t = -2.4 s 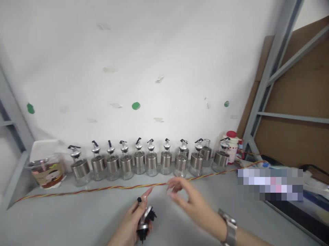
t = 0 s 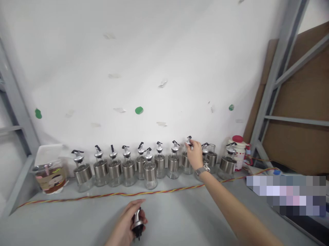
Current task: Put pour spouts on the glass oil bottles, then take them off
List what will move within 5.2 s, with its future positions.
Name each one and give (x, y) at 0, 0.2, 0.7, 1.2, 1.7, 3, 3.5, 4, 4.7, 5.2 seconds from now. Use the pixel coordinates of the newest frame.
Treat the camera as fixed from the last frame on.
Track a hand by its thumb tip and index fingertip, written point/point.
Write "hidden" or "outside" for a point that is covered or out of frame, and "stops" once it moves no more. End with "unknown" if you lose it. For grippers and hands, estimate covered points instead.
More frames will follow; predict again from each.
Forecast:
silver and black pour spout: (189, 142) (189, 144) (188, 146) (189, 151) (187, 151) (188, 156) (187, 155) (185, 155) (181, 154) (181, 154)
silver and black pour spout: (137, 224) (138, 224) (138, 223) (138, 224) (137, 223) (138, 222) (138, 223) (138, 222) (144, 217) (144, 211)
silver and black pour spout: (205, 148) (205, 148) (205, 148) (205, 148) (205, 148) (205, 148) (205, 148) (205, 148) (205, 149) (188, 148)
glass oil bottle with steel sleeve: (186, 163) (187, 166) (188, 168) (189, 170) (187, 172) (185, 177) (184, 176) (184, 175) (182, 172) (182, 172)
glass oil bottle with steel sleeve: (204, 165) (204, 165) (204, 165) (204, 165) (204, 165) (204, 165) (204, 165) (204, 165) (203, 167) (189, 166)
left hand: (144, 200)/(143, 201) (143, 200)/(142, 200) (144, 201)/(142, 201) (144, 201)/(143, 200) (145, 201)/(142, 201) (145, 202)/(142, 201) (145, 202)/(143, 202) (145, 202)/(143, 202) (153, 213)/(147, 200) (155, 218)/(142, 193)
right hand: (187, 142)/(187, 140) (186, 146)/(189, 140) (185, 155)/(184, 148) (187, 155)/(185, 152) (185, 157)/(193, 146) (186, 157)/(185, 160) (184, 165)/(187, 156) (183, 160)/(181, 154) (200, 157)/(206, 151) (167, 186)/(158, 183)

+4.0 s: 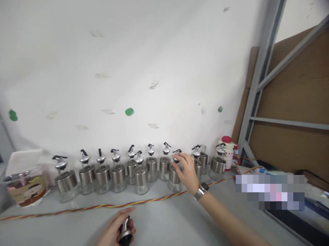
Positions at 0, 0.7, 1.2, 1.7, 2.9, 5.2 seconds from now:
silver and black pour spout: (125, 233) (132, 226) (132, 221) (139, 221) (203, 142) (192, 144)
silver and black pour spout: (196, 151) (195, 150) (179, 149) stops
glass oil bottle with steel sleeve: (197, 169) (194, 169) (179, 169) stops
left hand: (134, 209)/(132, 210) (141, 221)/(136, 207) (144, 227)/(131, 200) (150, 237)/(129, 196) (138, 233)/(141, 209) (141, 231)/(144, 210)
right hand: (174, 163)/(172, 156) (192, 159)/(197, 153) (156, 192)/(146, 189) (137, 233)/(131, 207) (203, 142)/(199, 138) (208, 164)/(215, 160)

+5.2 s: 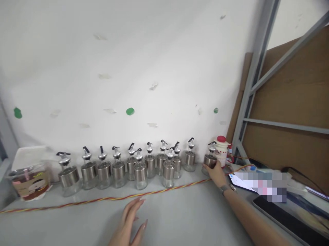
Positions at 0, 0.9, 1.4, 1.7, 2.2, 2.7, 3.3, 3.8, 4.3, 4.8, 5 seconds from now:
silver and black pour spout: (212, 146) (204, 146) (204, 145) (203, 145) (202, 145) (202, 143) (161, 161) (127, 198) (135, 198) stops
glass oil bottle with steel sleeve: (209, 163) (199, 163) stops
right hand: (203, 162)/(210, 158) (200, 147)/(200, 151) (200, 147)/(201, 151) (200, 147)/(202, 147) (200, 146)/(202, 146) (200, 145)/(199, 149) (161, 168)/(164, 169) (178, 147)/(181, 141) (169, 155)/(171, 152) (173, 157)/(172, 157) (173, 156)/(172, 156)

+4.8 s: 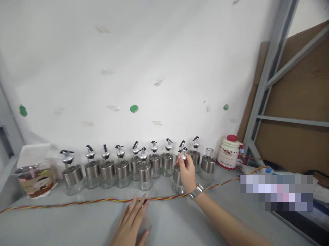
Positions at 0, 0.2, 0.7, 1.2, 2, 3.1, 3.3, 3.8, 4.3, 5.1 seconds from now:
silver and black pour spout: (183, 154) (183, 153) (183, 151) (172, 152) (160, 220) stops
silver and black pour spout: (182, 145) (182, 145) (182, 145) (182, 145) (183, 146) (193, 148) (196, 148) (192, 147) (193, 145) (155, 200)
glass oil bottle with steel sleeve: hidden hidden hidden hidden (184, 163) (190, 172) (191, 171) (189, 170) (191, 168) (191, 168)
left hand: (140, 226)/(150, 202) (139, 226)/(149, 201) (139, 227)/(149, 203) (138, 222)/(143, 196) (142, 228)/(153, 208) (141, 229)/(151, 205) (141, 229)/(150, 204) (142, 229)/(151, 204) (142, 229)/(151, 204) (140, 227)/(144, 201)
right hand: (180, 157)/(179, 156) (180, 156)/(179, 156) (181, 154)/(180, 161) (168, 158)/(168, 155) (184, 149)/(182, 148) (189, 150)/(190, 151) (191, 149)/(190, 150) (188, 149)/(190, 147) (190, 148)/(188, 155) (157, 211)/(171, 207)

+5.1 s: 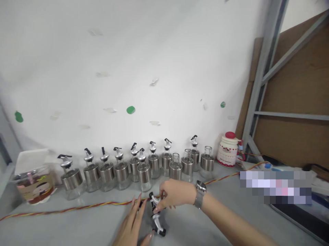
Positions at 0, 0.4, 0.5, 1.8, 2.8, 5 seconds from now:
silver and black pour spout: (194, 141) (194, 141) (194, 141) (194, 141) (194, 141) (209, 135)
glass oil bottle with steel sleeve: (175, 172) (176, 166) (178, 164) (182, 163) stops
glass oil bottle with steel sleeve: (187, 168) (187, 168) (192, 163) (196, 170) stops
glass oil bottle with steel sleeve: (207, 164) (207, 164) (207, 164) (211, 161) (216, 156) (216, 156)
right hand: (157, 213)/(171, 208) (167, 180)/(170, 186) (170, 178)/(175, 186) (208, 151)/(213, 150) unknown

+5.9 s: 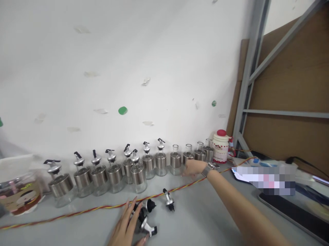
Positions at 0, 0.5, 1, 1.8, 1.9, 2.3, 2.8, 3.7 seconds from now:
silver and black pour spout: (161, 144) (161, 144) (161, 144) (168, 143) (168, 143) (162, 138) (157, 192) (157, 192)
glass oil bottle with steel sleeve: (199, 155) (196, 156) (193, 158) stops
left hand: (135, 231)/(140, 205) (135, 230)/(140, 205) (135, 232)/(141, 205) (136, 234)/(141, 206) (135, 234)/(141, 205) (135, 233)/(141, 205) (136, 234)/(141, 206) (138, 238)/(142, 206)

